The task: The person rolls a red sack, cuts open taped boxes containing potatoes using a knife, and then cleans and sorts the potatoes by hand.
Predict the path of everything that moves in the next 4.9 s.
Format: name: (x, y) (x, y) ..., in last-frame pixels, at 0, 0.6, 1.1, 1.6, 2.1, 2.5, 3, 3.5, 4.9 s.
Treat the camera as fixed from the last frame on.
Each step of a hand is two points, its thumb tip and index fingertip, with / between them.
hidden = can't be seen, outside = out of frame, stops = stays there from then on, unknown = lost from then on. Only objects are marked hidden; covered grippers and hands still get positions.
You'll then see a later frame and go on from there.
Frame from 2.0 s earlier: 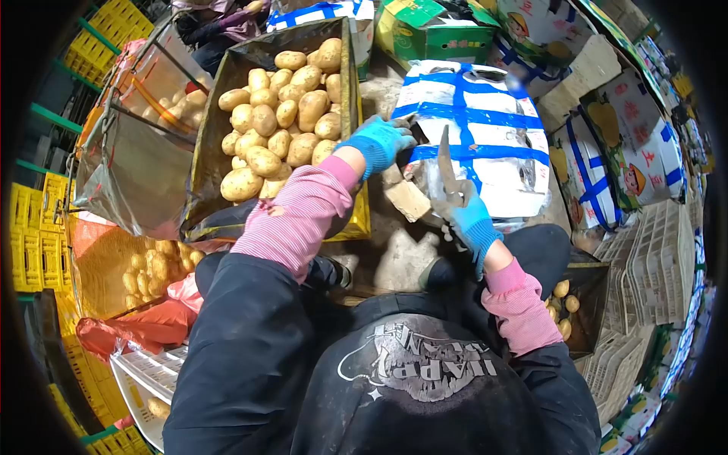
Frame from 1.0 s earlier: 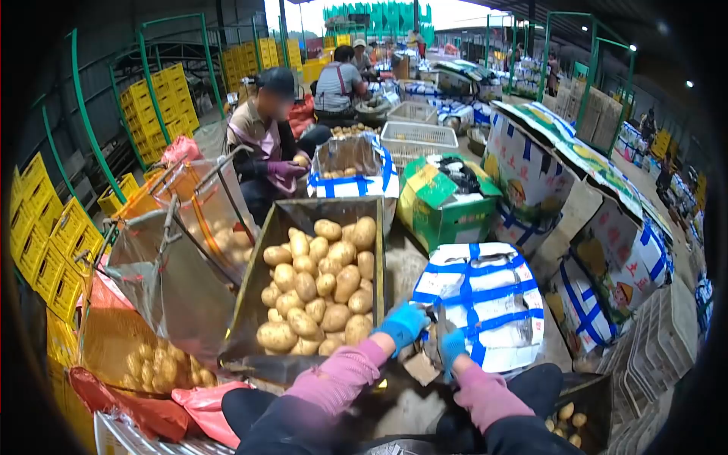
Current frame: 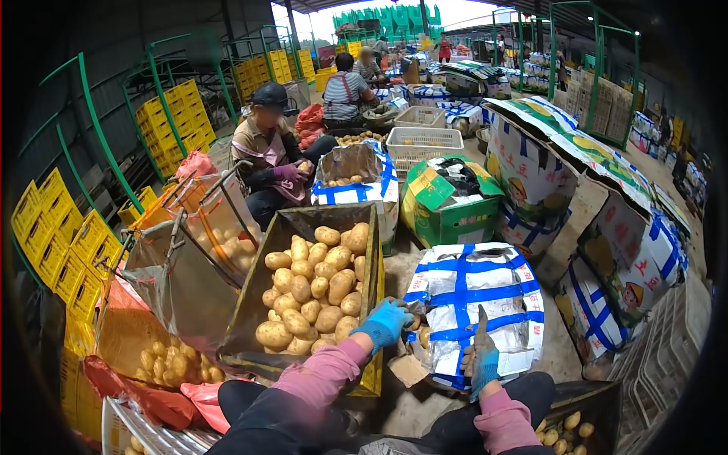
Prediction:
knife with wooden handle: (480, 331) (480, 331) (469, 314) (442, 284) (441, 284) (437, 289) (446, 292) (445, 300) (513, 266)
white box lid with blue tape: (475, 301) (475, 301) (478, 301) (477, 301) (483, 302) (481, 302) (484, 302) (483, 304) (502, 315)
left hand: (401, 326)/(407, 324) (402, 324)/(406, 324) (429, 304)/(423, 280) (409, 295)/(404, 292) (400, 287)/(405, 286) (397, 289)/(403, 287) (395, 288)/(401, 286) (392, 294)/(393, 290) (506, 303)/(497, 298)
right hand: (480, 334)/(476, 336) (480, 330)/(473, 337) (466, 328)/(467, 321) (434, 287)/(437, 272) (434, 286)/(432, 281) (434, 292)/(427, 291) (449, 276)/(437, 282) (444, 289)/(437, 303) (519, 270)/(513, 266)

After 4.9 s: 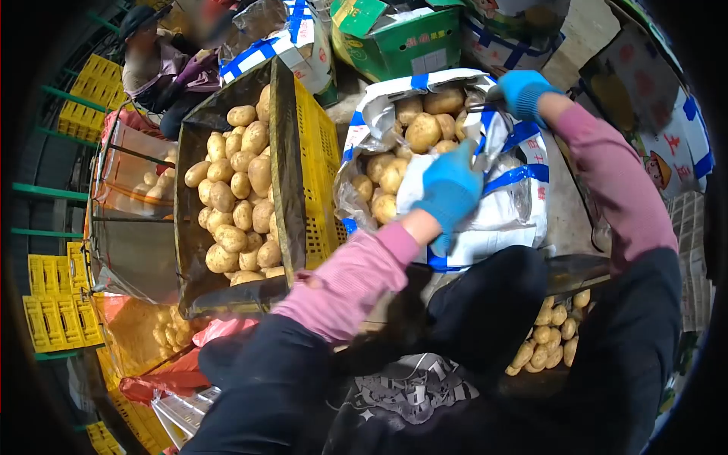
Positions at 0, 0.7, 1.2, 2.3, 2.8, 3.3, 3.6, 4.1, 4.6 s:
knife with wooden handle: (491, 98) (554, 146) (543, 217) (453, 235) (457, 260) (519, 247) (294, 345) (187, 345) (141, 339)
white box lid with blue tape: (483, 176) (495, 207) (411, 224) (445, 170) (484, 165) hidden (167, 405) (152, 304) (126, 391)
left hand: (484, 162)/(471, 152) (477, 229)/(462, 210) (350, 210)/(349, 186) (377, 105)/(373, 87) (422, 84)/(416, 80) unknown
right hand: (503, 105)/(493, 98) (549, 160)/(547, 137) (548, 235)/(548, 214) (467, 252)/(454, 237) (477, 279)/(474, 262) (500, 277)/(500, 248) (298, 336)/(248, 306) (215, 282)/(204, 245) (156, 362)/(154, 339)

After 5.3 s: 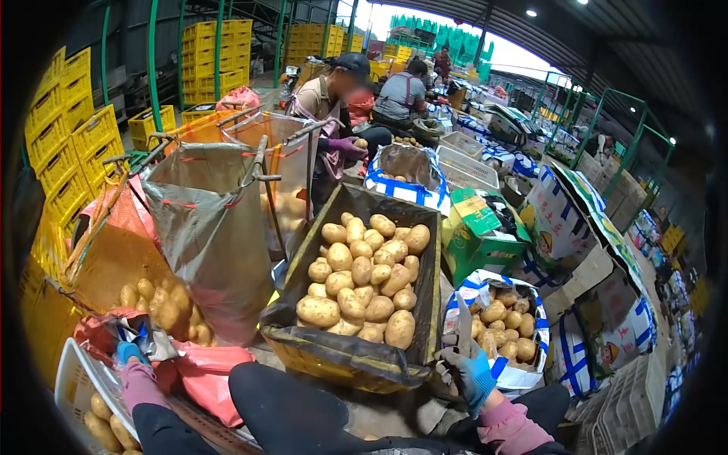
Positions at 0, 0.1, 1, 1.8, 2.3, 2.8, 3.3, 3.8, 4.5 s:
knife with wooden handle: (463, 333) (469, 339) (330, 349) (157, 323) (190, 322) (185, 322) (151, 322) (96, 246) (69, 254)
white box lid with blue tape: (148, 339) (149, 344) (142, 330) (144, 362) (167, 367) hidden hidden hidden hidden
red woven sack: (176, 364) (176, 364) (176, 364) (161, 358) (176, 360) (163, 359) (148, 373) (105, 336) (111, 341)
left hand: (124, 311)/(123, 309) (129, 319)/(127, 317) (135, 347)/(130, 342) (145, 347)/(143, 349) (189, 374)/(188, 373) (163, 375)/(161, 372) (121, 341)/(116, 324) (47, 266)/(49, 255) (49, 277)/(48, 274)
right hand: (445, 353)/(447, 341) (449, 355)/(449, 343) (327, 381)/(323, 358) (149, 339)/(155, 337) (179, 339)/(183, 340) (178, 357)/(179, 350) (152, 354)/(157, 346) (94, 272)/(97, 267) (68, 278)/(72, 266)

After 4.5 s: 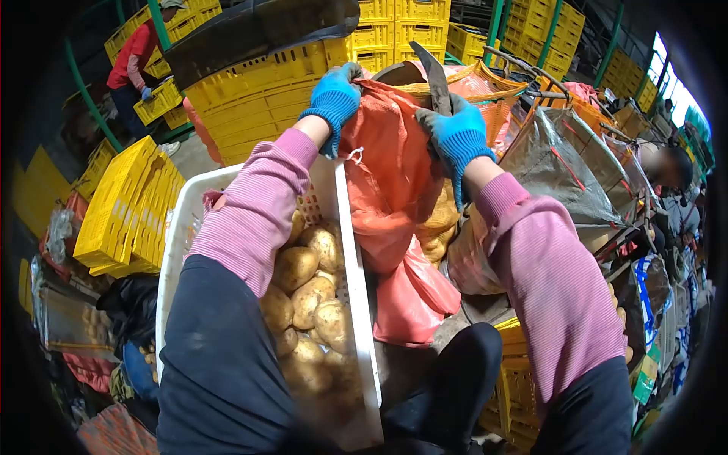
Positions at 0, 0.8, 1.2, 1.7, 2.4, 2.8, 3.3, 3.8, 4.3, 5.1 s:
knife with wooden handle: (439, 93) (445, 98) (437, 112) (582, 320) hidden hidden hidden hidden hidden hidden
red woven sack: (389, 199) (391, 200) (387, 205) (373, 188) (437, 278) stops
left hand: (357, 82)/(355, 77) (369, 72)/(353, 69) (365, 72)/(353, 72) (355, 88)/(352, 87) outside outside outside outside outside outside
right hand: (417, 111)/(426, 104) (425, 111)/(429, 112) (413, 128)/(417, 125) (422, 186)/(421, 188) outside unknown

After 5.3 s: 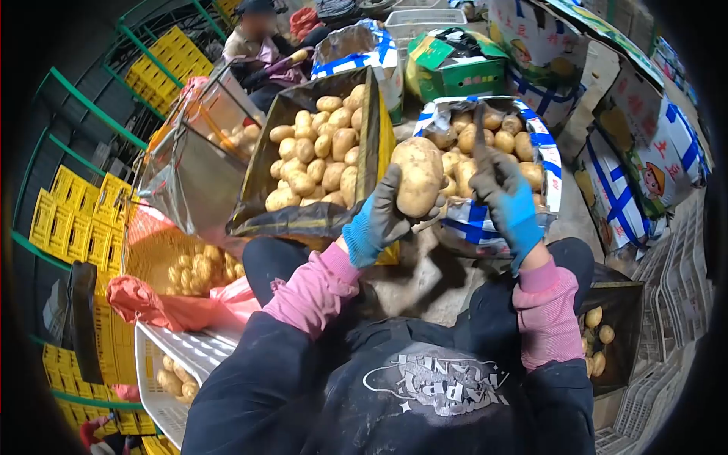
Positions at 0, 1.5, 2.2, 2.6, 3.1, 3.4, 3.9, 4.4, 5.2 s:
knife with wooden handle: (480, 146) (414, 219) (420, 219) (432, 216) (404, 216) (408, 219) (418, 236) (422, 250) (421, 249)
large oval potato: (416, 176) (377, 235) (374, 236) (372, 231) (373, 229) (373, 229) (374, 229) (379, 244) (376, 245)
left hand: (389, 165)/(430, 166) (381, 257)/(358, 206) (363, 239)/(360, 213) (347, 235)/(354, 211) (375, 240)/(360, 211) (371, 238)/(358, 212) (353, 228)/(366, 216) (385, 279)/(361, 222) (382, 279)/(359, 222)
right hand: (480, 181)/(482, 154) (392, 237)/(392, 216) (400, 222)/(395, 216) (410, 213)/(402, 213) (415, 240)/(416, 210) (422, 240)/(419, 218) (431, 248)/(428, 230) (386, 257)/(408, 214) (392, 251)/(404, 221)

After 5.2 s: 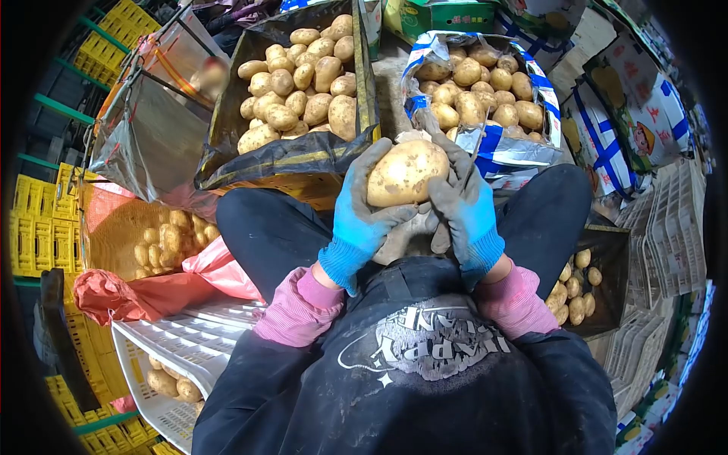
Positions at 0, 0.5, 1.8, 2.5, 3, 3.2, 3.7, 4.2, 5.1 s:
knife with wooden handle: (465, 176) (461, 179) (470, 162) (467, 173) (474, 174) (462, 173) (421, 148) (457, 156) (480, 165)
large oval potato: (407, 173) (414, 182) (413, 171) (416, 183) (413, 178) (406, 177) (369, 165) (400, 167) (414, 182)
left hand: (422, 213)/(380, 147) (424, 218)/(395, 162) (376, 174)/(409, 166) (386, 190)/(393, 157) (370, 173)/(390, 161) (360, 172)/(383, 160) (321, 171)/(352, 159) (359, 178)/(366, 152) (409, 213)/(382, 153)
right hand: (435, 179)/(438, 145) (417, 182)/(437, 153) (436, 187)/(438, 144) (434, 186)/(435, 156) (427, 193)/(443, 157) (419, 191)/(437, 156) (378, 174)/(406, 142) (417, 179)/(430, 143) (457, 183)/(442, 164)

